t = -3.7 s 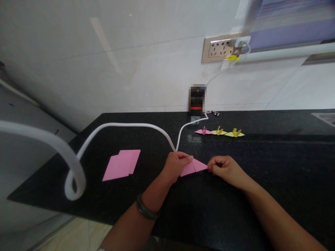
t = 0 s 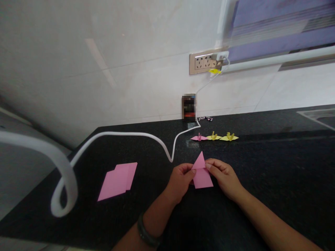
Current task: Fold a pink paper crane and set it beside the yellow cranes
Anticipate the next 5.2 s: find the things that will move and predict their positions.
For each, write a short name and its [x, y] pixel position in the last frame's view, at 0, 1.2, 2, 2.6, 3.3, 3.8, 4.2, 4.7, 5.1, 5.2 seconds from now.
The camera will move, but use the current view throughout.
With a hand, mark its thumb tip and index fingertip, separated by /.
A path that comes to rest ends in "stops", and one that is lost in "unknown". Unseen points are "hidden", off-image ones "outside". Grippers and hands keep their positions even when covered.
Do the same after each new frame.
pink origami paper: [202, 172] [198, 187] [206, 191] [198, 179] [194, 165] [188, 161] stops
left hand: [197, 170]/[200, 169] [196, 166]/[207, 174] [199, 170]/[204, 179] [201, 175]/[202, 172] [201, 172]/[202, 164] [192, 164]/[197, 168] stops
right hand: [207, 165]/[204, 168] [203, 172]/[200, 176] [204, 169]/[202, 173] [206, 165]/[206, 164] [208, 166]/[207, 166] [204, 175]/[196, 165] [202, 176]/[194, 166] stops

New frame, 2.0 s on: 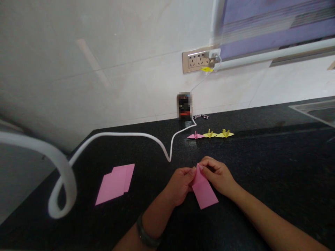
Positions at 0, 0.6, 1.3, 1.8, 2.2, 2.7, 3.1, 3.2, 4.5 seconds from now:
pink origami paper: [203, 188] [195, 177] [191, 163] [185, 160] stops
left hand: [195, 169]/[201, 177] [198, 173]/[199, 170] [198, 170]/[199, 162] [189, 163]/[194, 166] stops
right hand: [200, 167]/[199, 172] [202, 163]/[203, 162] [204, 164]/[204, 163] [201, 173]/[193, 164] [199, 174]/[191, 165] [199, 174]/[191, 165] [198, 173]/[191, 166] [198, 173]/[190, 166] [198, 168]/[199, 174]

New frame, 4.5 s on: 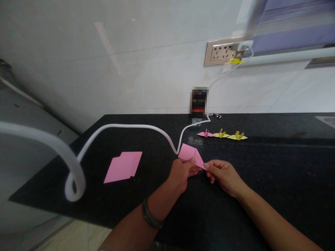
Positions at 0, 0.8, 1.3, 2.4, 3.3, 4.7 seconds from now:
pink origami paper: [191, 155] [192, 156] [192, 155] [201, 164] [197, 160] [191, 155]
left hand: [196, 158]/[199, 162] [197, 159]/[200, 164] [197, 158]/[200, 163] [205, 168]/[209, 176] [199, 163]/[201, 171] [196, 158]/[198, 163]

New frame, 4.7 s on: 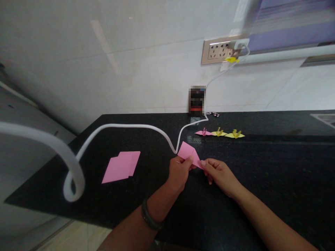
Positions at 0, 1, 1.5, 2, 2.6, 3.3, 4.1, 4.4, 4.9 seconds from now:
pink origami paper: [189, 154] [202, 158] [203, 157] [202, 162] [206, 168] [205, 168] [203, 161] [203, 162] [207, 162]
left hand: [193, 157]/[196, 162] [199, 161]/[198, 164] [198, 161]/[197, 163] [195, 157]/[195, 159] [200, 163]/[202, 163] [201, 166]/[202, 163] [199, 164]/[197, 153] [190, 157]/[189, 147] [200, 167]/[206, 166]
right hand: [202, 163]/[204, 173] [203, 167]/[203, 169] [203, 164]/[203, 168] [205, 162]/[203, 162] [207, 161]/[206, 160] [207, 162]/[206, 160] [201, 169]/[203, 156] [201, 171]/[203, 154] [205, 168]/[205, 153]

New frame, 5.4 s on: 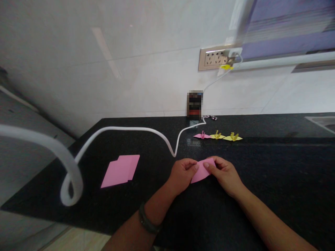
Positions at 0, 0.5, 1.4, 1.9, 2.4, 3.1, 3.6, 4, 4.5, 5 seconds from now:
pink origami paper: [202, 170] [196, 172] [193, 170] [194, 171] [193, 173] [197, 173] [198, 175] [196, 173] [192, 166] [201, 172]
left hand: [199, 167]/[201, 167] [195, 163]/[198, 165] [193, 162]/[195, 164] [191, 161]/[194, 164] [193, 161]/[193, 166] [196, 164]/[196, 167] [198, 167]/[200, 170] [196, 163]/[197, 166] [190, 158]/[190, 162] [197, 164]/[197, 167]
right hand: [207, 165]/[203, 164] [207, 170]/[198, 163] [204, 176]/[193, 165] [204, 176]/[194, 165] [202, 177]/[193, 166] [204, 169]/[200, 165] [203, 170]/[201, 173] [207, 170]/[205, 173] [216, 167]/[214, 171] [201, 170]/[204, 174]

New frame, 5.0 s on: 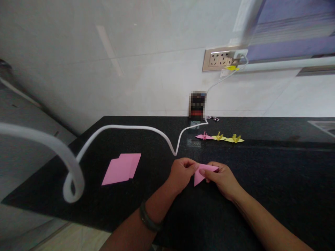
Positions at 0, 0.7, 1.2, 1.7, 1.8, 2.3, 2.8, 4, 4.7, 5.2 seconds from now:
pink origami paper: [203, 172] [203, 169] [203, 170] [202, 169] [203, 168] [212, 171] [208, 171] [204, 165] [207, 166] [204, 165]
left hand: [199, 165]/[199, 167] [198, 164]/[200, 170] [198, 164]/[199, 171] [197, 163]/[198, 169] [197, 163]/[198, 169] [203, 172]/[201, 175] [200, 165]/[204, 178] [197, 160]/[198, 168] [204, 171]/[203, 174] [205, 174]/[202, 175]
right hand: [202, 171]/[205, 175] [210, 165]/[209, 167] [207, 170]/[205, 168] [207, 169]/[205, 168] [207, 169]/[206, 168] [204, 174]/[205, 171] [207, 173]/[206, 172] [219, 157]/[205, 159] [219, 160]/[210, 158] [210, 165]/[204, 163]

